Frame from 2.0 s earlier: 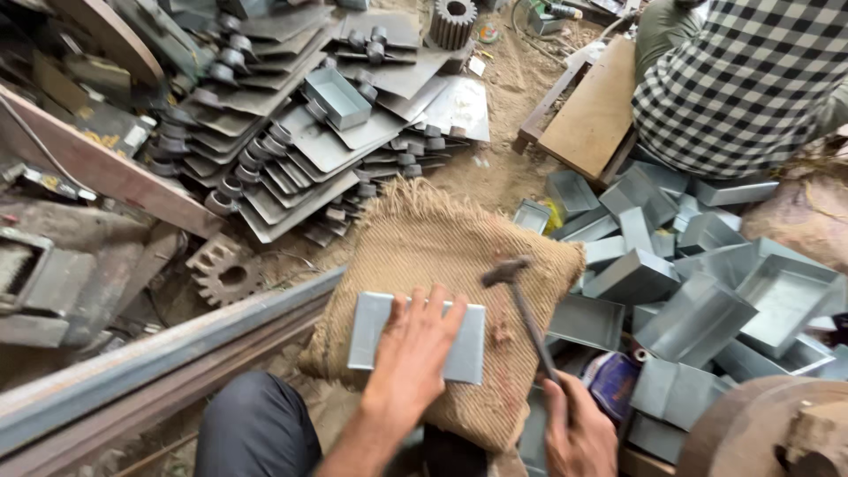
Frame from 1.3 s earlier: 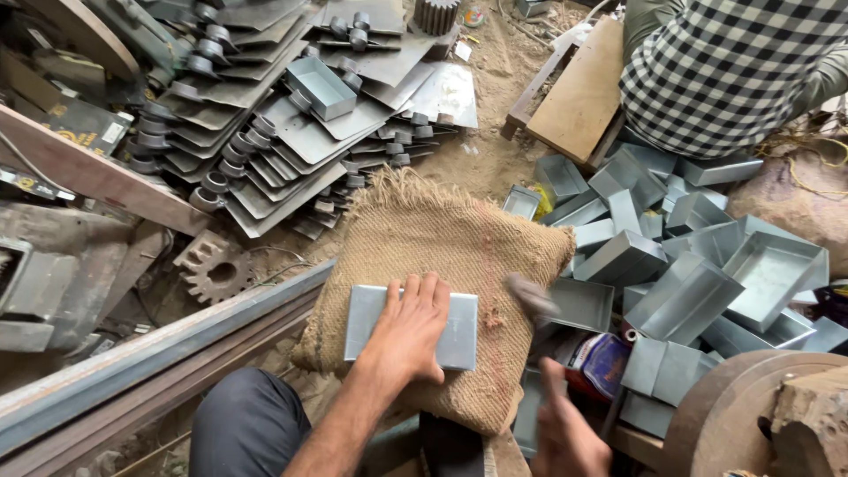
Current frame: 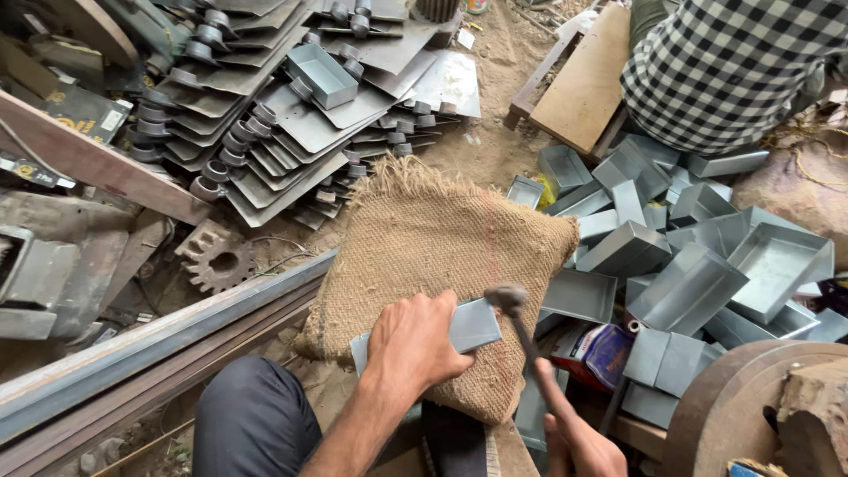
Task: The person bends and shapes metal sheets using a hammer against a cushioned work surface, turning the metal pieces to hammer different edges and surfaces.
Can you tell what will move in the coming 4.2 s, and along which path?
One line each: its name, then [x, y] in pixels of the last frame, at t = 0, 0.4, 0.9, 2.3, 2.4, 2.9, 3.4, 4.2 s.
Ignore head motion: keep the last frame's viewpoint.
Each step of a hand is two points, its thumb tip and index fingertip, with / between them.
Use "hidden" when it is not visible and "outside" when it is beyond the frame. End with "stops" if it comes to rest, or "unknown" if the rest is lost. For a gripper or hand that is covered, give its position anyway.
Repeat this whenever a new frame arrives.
rectangular sheet-metal box: [425, 338] [425, 337] [425, 338] [418, 267] [411, 260] [406, 251] [404, 249] [400, 243]
ball-peen hammer: [530, 351] [539, 351] [529, 368] [571, 358] [566, 360] [584, 337] [515, 312] [559, 362]
left hand: [458, 352]/[443, 320] [461, 351]/[442, 322] [462, 353]/[445, 322] [418, 250]/[416, 236] [403, 241]/[399, 235] [404, 241]/[413, 267] [405, 241]/[404, 281] [435, 266]/[418, 224]
right hand: [556, 410]/[552, 364] [555, 404]/[552, 358] [550, 417]/[550, 372] [569, 428]/[588, 380] [561, 429]/[582, 380] [588, 409]/[607, 364] [521, 367]/[527, 312] [562, 423]/[581, 382]

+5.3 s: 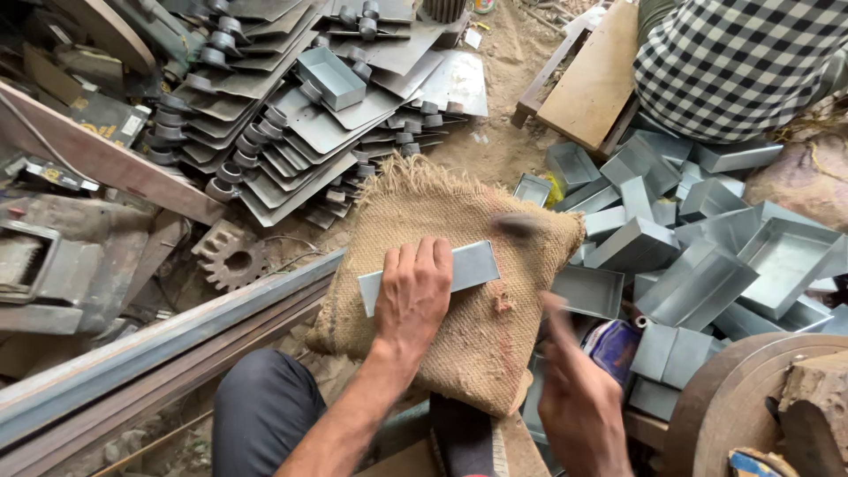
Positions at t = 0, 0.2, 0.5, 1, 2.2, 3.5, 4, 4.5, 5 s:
rectangular sheet-metal box: [429, 278] [429, 281] [432, 276] [431, 273] [436, 267] [442, 203] [448, 203] [453, 203] [452, 210]
ball-peen hammer: [541, 281] [544, 274] [523, 280] [537, 270] [575, 288] [602, 312] [542, 265] [511, 284] [626, 281]
left hand: [435, 257]/[430, 250] [435, 259]/[430, 258] [434, 259]/[427, 248] [434, 252]/[427, 244] [428, 260]/[426, 244] [464, 249]/[409, 169] [465, 253]/[418, 175] stops
right hand: [552, 361]/[555, 303] [562, 359]/[556, 294] [554, 349]/[569, 285] [559, 339]/[582, 287] [563, 358]/[576, 304] [594, 387]/[609, 332] [551, 346]/[554, 288] [544, 385]/[533, 325] [597, 356]/[614, 300]

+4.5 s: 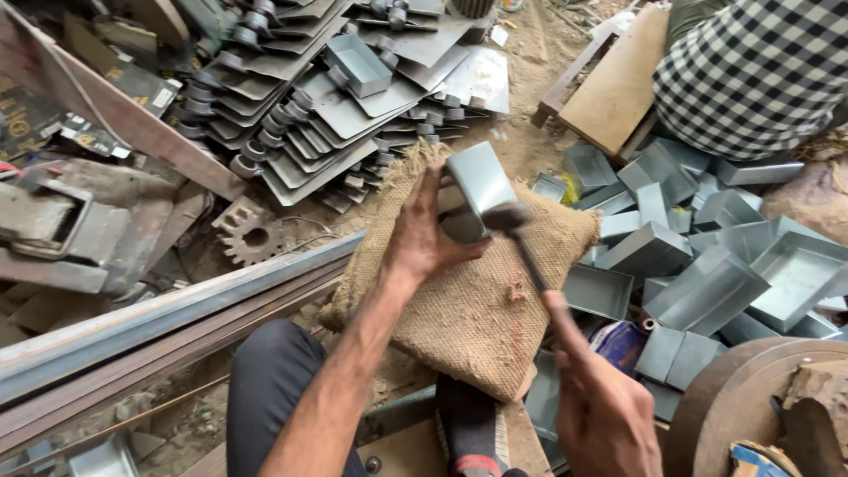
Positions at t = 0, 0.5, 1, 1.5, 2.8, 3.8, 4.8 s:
rectangular sheet-metal box: [478, 193] [476, 200] [479, 197] [478, 189] [460, 269] [487, 264] [465, 293]
ball-peen hammer: [533, 272] [644, 275] [696, 307] [575, 260] [567, 322] [543, 380] [575, 367]
left hand: [491, 245]/[452, 160] [487, 245]/[449, 163] [486, 244]/[447, 160] [486, 243]/[451, 164] [448, 244]/[394, 213] [501, 256]/[509, 198] [475, 291]/[470, 237]
right hand: [559, 369]/[552, 310] [610, 345]/[632, 291] [636, 353]/[691, 331] [576, 338]/[597, 298] [497, 394]/[547, 378] [546, 406]/[542, 390] [571, 401]/[555, 396]

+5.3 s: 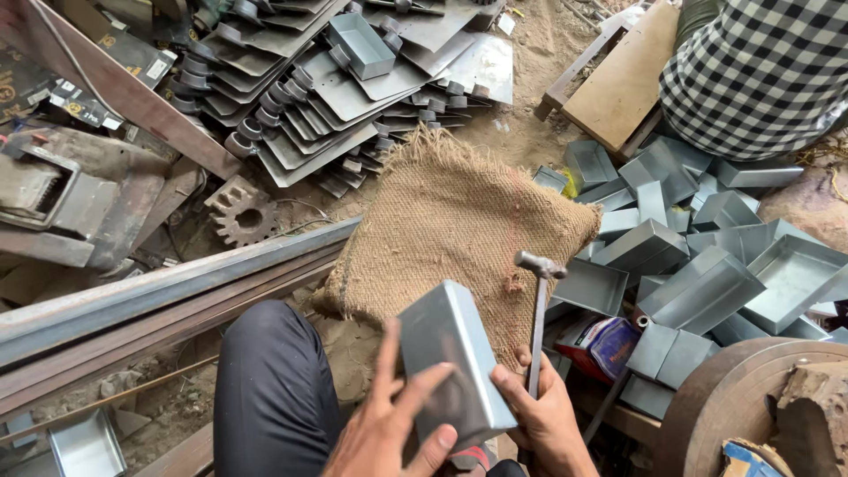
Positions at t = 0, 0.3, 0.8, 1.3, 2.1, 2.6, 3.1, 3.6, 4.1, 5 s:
rectangular sheet-metal box: [454, 364] [445, 397] [434, 331] [434, 341] [431, 304] [431, 307] [434, 305] [434, 299] [428, 308] [430, 306]
ball-peen hammer: [538, 331] [511, 342] [538, 331] [564, 343] [620, 315] [571, 331] [583, 347] [593, 336] [569, 290] [586, 350]
left hand: [455, 428]/[452, 362] [428, 371]/[401, 369] [467, 394]/[394, 300] [459, 349]/[412, 282] [443, 296]/[438, 271] [440, 285]/[437, 276] [444, 289]/[438, 272] [443, 287]/[438, 269] [442, 287]/[437, 272] [448, 297]/[438, 269]
right hand: [498, 364]/[515, 358] [468, 411]/[496, 384] [543, 373]/[528, 385] [569, 380]/[567, 391] [601, 381]/[620, 335] [563, 393]/[568, 349] [574, 395]/[584, 352] [587, 400]/[592, 354] [569, 364]/[578, 305] [588, 398]/[602, 357]

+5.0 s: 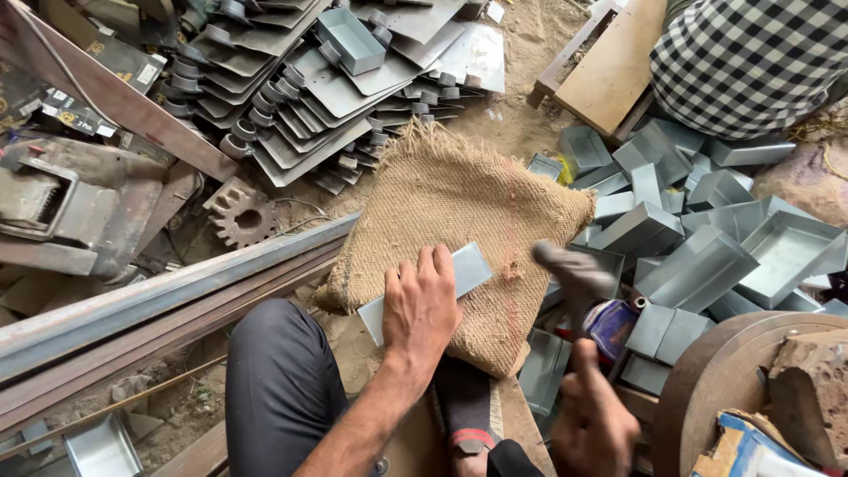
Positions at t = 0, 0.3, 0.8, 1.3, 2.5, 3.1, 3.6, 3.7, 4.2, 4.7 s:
rectangular sheet-metal box: [425, 294] [427, 291] [427, 293] [433, 289] [428, 290] [423, 293] [435, 291] [438, 301] [445, 272] [427, 248]
ball-peen hammer: [580, 329] [529, 316] [547, 292] [535, 275] [597, 313] [574, 338] [563, 356] stops
left hand: [443, 284]/[432, 257] [442, 281]/[433, 259] [443, 286]/[430, 261] [459, 290]/[437, 256] [453, 287]/[432, 259] [455, 291]/[431, 256] [481, 288]/[452, 254] [480, 302]/[442, 259] [483, 299]/[425, 222] [485, 298]/[431, 219]
right hand: [584, 375]/[596, 335] [544, 379]/[539, 328] [543, 354]/[564, 300] [567, 340]/[570, 290] [585, 370]/[596, 324] [573, 383]/[595, 347] [562, 408]/[578, 369] stops

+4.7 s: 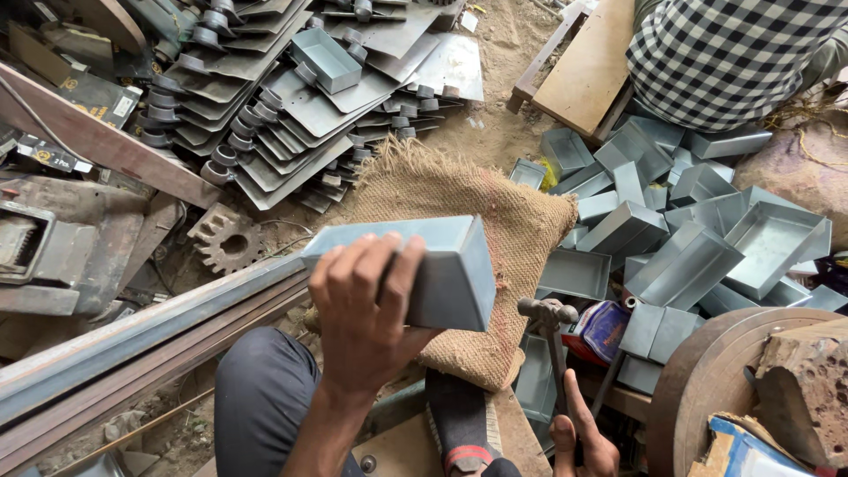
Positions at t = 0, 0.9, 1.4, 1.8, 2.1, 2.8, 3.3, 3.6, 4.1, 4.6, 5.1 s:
rectangular sheet-metal box: [404, 272] [439, 289] [449, 295] [446, 293] [444, 297] [406, 319] [432, 275] [462, 278] [403, 301] [433, 279] [435, 284]
ball-peen hammer: [559, 364] [726, 337] [541, 325] [510, 309] [612, 301] [550, 316] [510, 318] [506, 329] [514, 334] [498, 339] [478, 327]
left hand: [466, 316]/[404, 243] [456, 344]/[413, 247] [459, 343]/[423, 248] [461, 349]/[421, 256] [458, 347]/[418, 256] [366, 345]/[367, 277] [469, 284]/[426, 213] [451, 284]/[456, 231] [393, 286]/[370, 262] [492, 261]/[470, 262] [483, 253]/[473, 256]
right hand: [561, 413]/[574, 377] [643, 388]/[672, 333] [566, 393]/[564, 344] [530, 380]/[530, 323] [600, 382]/[630, 331] [541, 380]/[536, 357] [508, 378]/[504, 360] [516, 373]/[516, 345] [530, 382]/[529, 350] [521, 385]/[527, 335] [506, 390]/[496, 342]

